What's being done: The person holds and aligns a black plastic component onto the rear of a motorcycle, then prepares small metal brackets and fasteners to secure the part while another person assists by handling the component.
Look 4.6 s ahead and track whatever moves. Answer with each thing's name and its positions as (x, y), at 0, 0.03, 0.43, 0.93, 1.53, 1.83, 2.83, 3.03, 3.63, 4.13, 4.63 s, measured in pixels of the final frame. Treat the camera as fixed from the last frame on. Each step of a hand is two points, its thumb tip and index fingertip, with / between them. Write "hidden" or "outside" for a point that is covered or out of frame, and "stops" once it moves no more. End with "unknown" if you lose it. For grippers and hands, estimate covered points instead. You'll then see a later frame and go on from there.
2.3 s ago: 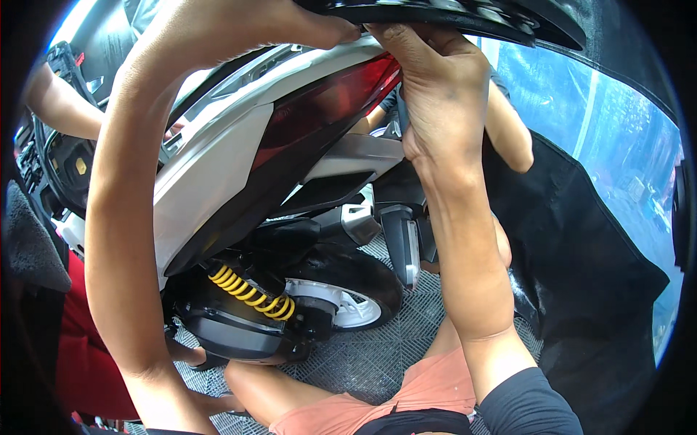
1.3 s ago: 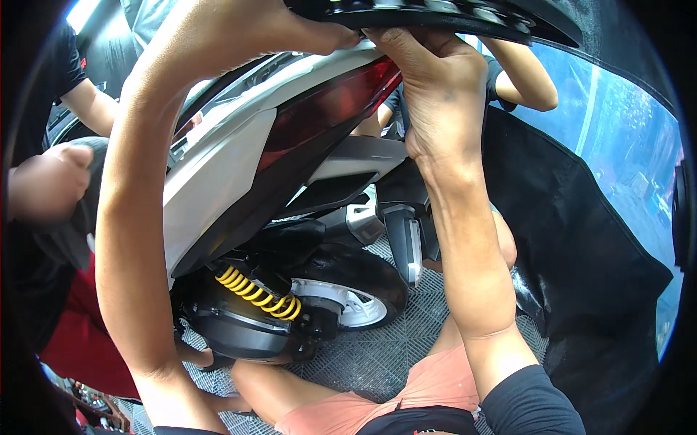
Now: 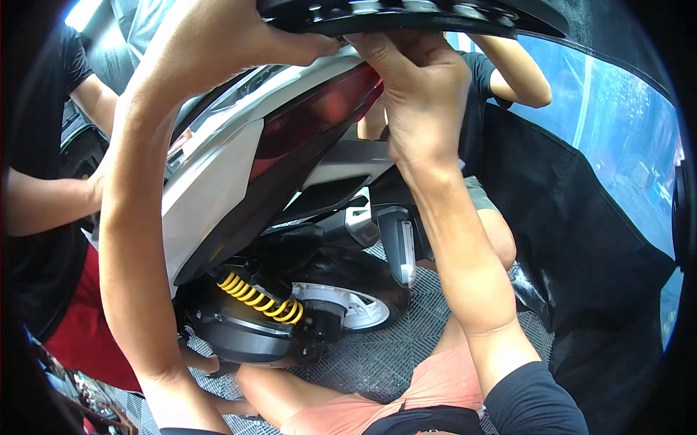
black plastic top-box mounting plate: (414, 14) (415, 14) (411, 14) (409, 13) (406, 16) (414, 15) hidden hidden (280, 3) outside outside
left hand: (330, 54)/outside (328, 54)/outside (316, 51)/(311, 1) (331, 53)/outside (312, 58)/(315, 2) (336, 37)/(324, 1) (383, 43)/outside (354, 42)/outside (261, 29)/(262, 5) (276, 32)/outside outside
right hand: (345, 32)/(360, 33) (347, 33)/(359, 34) (345, 50)/(352, 45) (346, 51)/(355, 46) (353, 47)/(355, 43) (353, 34)/(351, 33) (360, 21)/(358, 17) (364, 25)/(358, 27) (383, 30)/(371, 25) (373, 30)/(367, 36) (332, 47)/(346, 50)

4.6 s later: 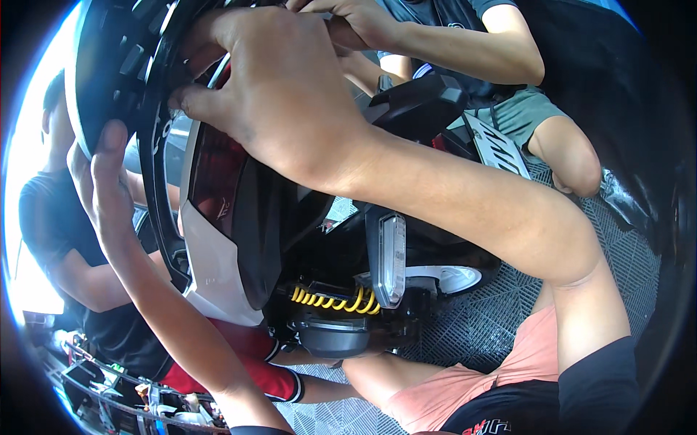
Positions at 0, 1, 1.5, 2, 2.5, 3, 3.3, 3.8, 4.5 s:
black plastic top-box mounting plate: (122, 60) (134, 56) (159, 40) (161, 46) outside (126, 73) (145, 43) (143, 43) (139, 60)
left hand: (101, 120)/(100, 120) (116, 114)/(125, 104) (140, 116)/(141, 95) (147, 117)/(151, 64) (124, 138)/(155, 75) (59, 181)/(130, 71) (53, 194)/(120, 66) (55, 194)/(117, 57) (37, 153)/(123, 55)
right hand: (192, 97)/(213, 81) (188, 86)/(209, 71) (198, 88)/(213, 71) (195, 92)/(209, 73) (181, 69)/(217, 30) (154, 94)/(161, 53) (193, 45)/(209, 22) (195, 47)/(209, 18) (178, 82)/(180, 34)

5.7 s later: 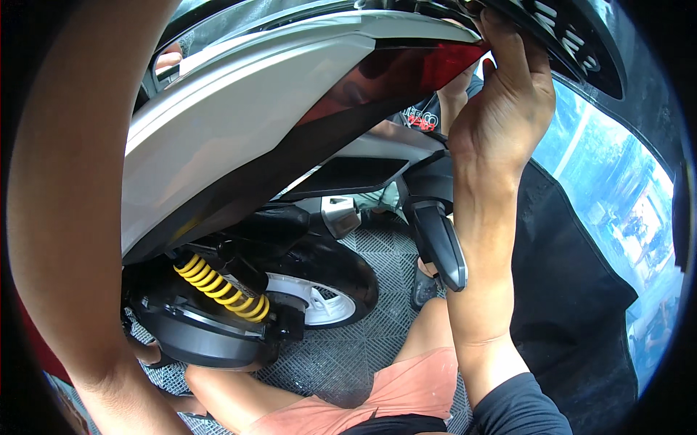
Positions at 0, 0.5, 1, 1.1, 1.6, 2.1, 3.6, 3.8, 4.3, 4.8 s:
black plastic top-box mounting plate: (566, 35) (564, 33) (563, 32) (564, 35) (559, 31) (555, 26) (562, 42) (558, 40) (520, 15) (514, 11)
right hand: (514, 26)/outside (503, 22)/outside (502, 17)/outside (504, 24)/outside (500, 19)/(499, 6) (490, 27)/(494, 14) (502, 11)/(482, 4) (486, 16)/(482, 12) (470, 15)/(466, 22) (460, 25)/(460, 35)

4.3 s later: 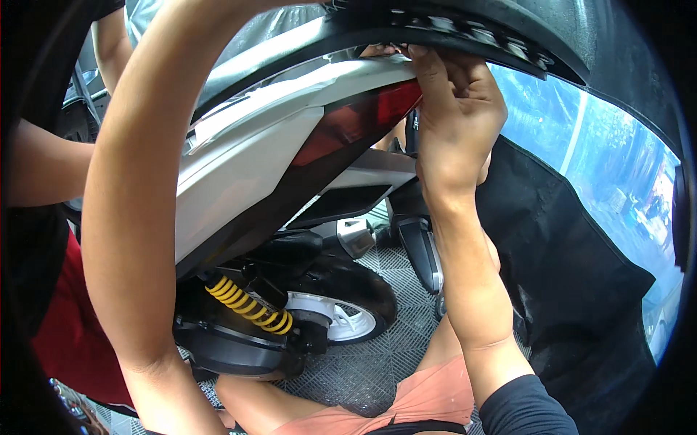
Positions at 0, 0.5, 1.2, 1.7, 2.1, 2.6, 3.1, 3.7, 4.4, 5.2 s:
small curved metal clamp bracket: hidden hidden hidden hidden hidden (507, 174) (516, 284) (527, 277) (526, 254) (483, 225)
left hand: (522, 24)/(419, 14) (394, 54)/outside (400, 62)/outside (408, 27)/outside outside outside (509, 339)/(492, 242) (526, 317)/(533, 255) (519, 297)/(530, 237) (465, 210)/(441, 231)
right hand: (418, 47)/(421, 52) (414, 58)/(419, 64) (406, 64)/(430, 54) (418, 60)/(417, 49) (438, 52)/(425, 42) (536, 188)/(529, 163) (537, 304)/(540, 298) (519, 314)/(557, 273) (530, 287)/(546, 235) (502, 225)/(508, 190)

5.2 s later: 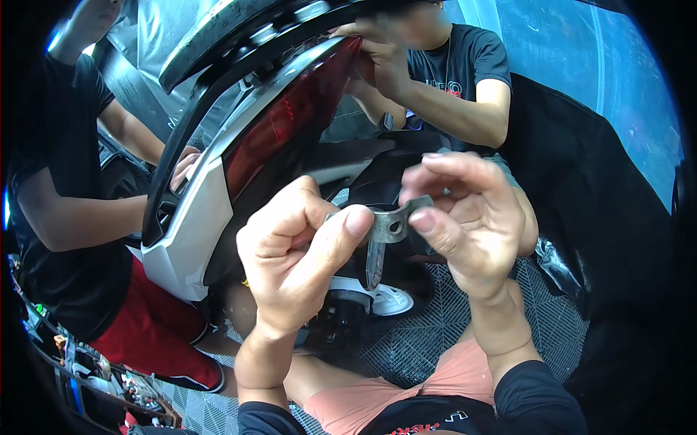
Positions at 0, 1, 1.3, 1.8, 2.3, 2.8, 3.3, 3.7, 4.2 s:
black plastic top-box mounting plate: (256, 20) (256, 20) (256, 20) (256, 20) (319, 2) (335, 10) outside outside (308, 23)
small curved metal clamp bracket: (390, 224) (335, 166) (318, 124) (304, 74) (301, 68) (288, 68) (290, 63) hidden hidden
left hand: (366, 210)/(344, 234) (291, 209)/(287, 180) (273, 171)/(276, 143) (181, 72)/(130, 35) (191, 23)/(208, 28) (248, 15)/(257, 16) (255, 86)/outside (246, 68)/outside (240, 66)/outside
right hand: (413, 224)/(425, 175) (353, 161)/(351, 104) (342, 105)/(336, 79) (317, 47)/(320, 40) (323, 47)/(325, 33) (304, 49)/(315, 37) (300, 40)/(314, 35) (298, 39)/(313, 33) (287, 42)/(293, 34)

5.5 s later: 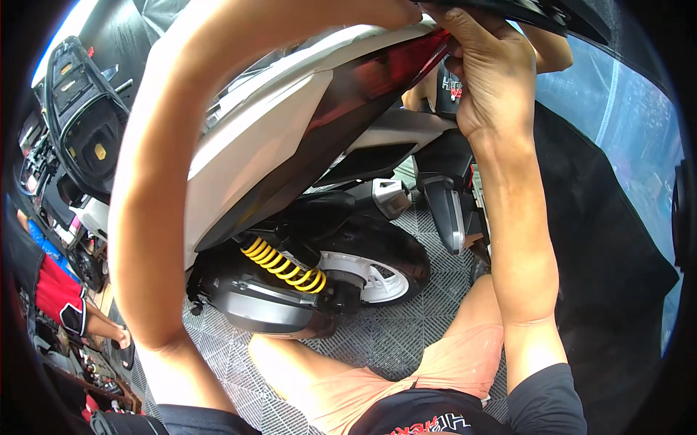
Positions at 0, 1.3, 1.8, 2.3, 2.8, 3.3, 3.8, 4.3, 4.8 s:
black plastic top-box mounting plate: (534, 13) outside outside outside outside outside (540, 20) outside outside
left hand: (401, 15)/outside (379, 15)/outside (380, 16)/outside (376, 22)/outside (377, 15)/outside (388, 14)/outside (371, 1)/outside (386, 10)/outside outside
right hand: outside (465, 7)/outside (446, 9)/outside (438, 1)/outside outside outside outside (440, 4)/outside outside

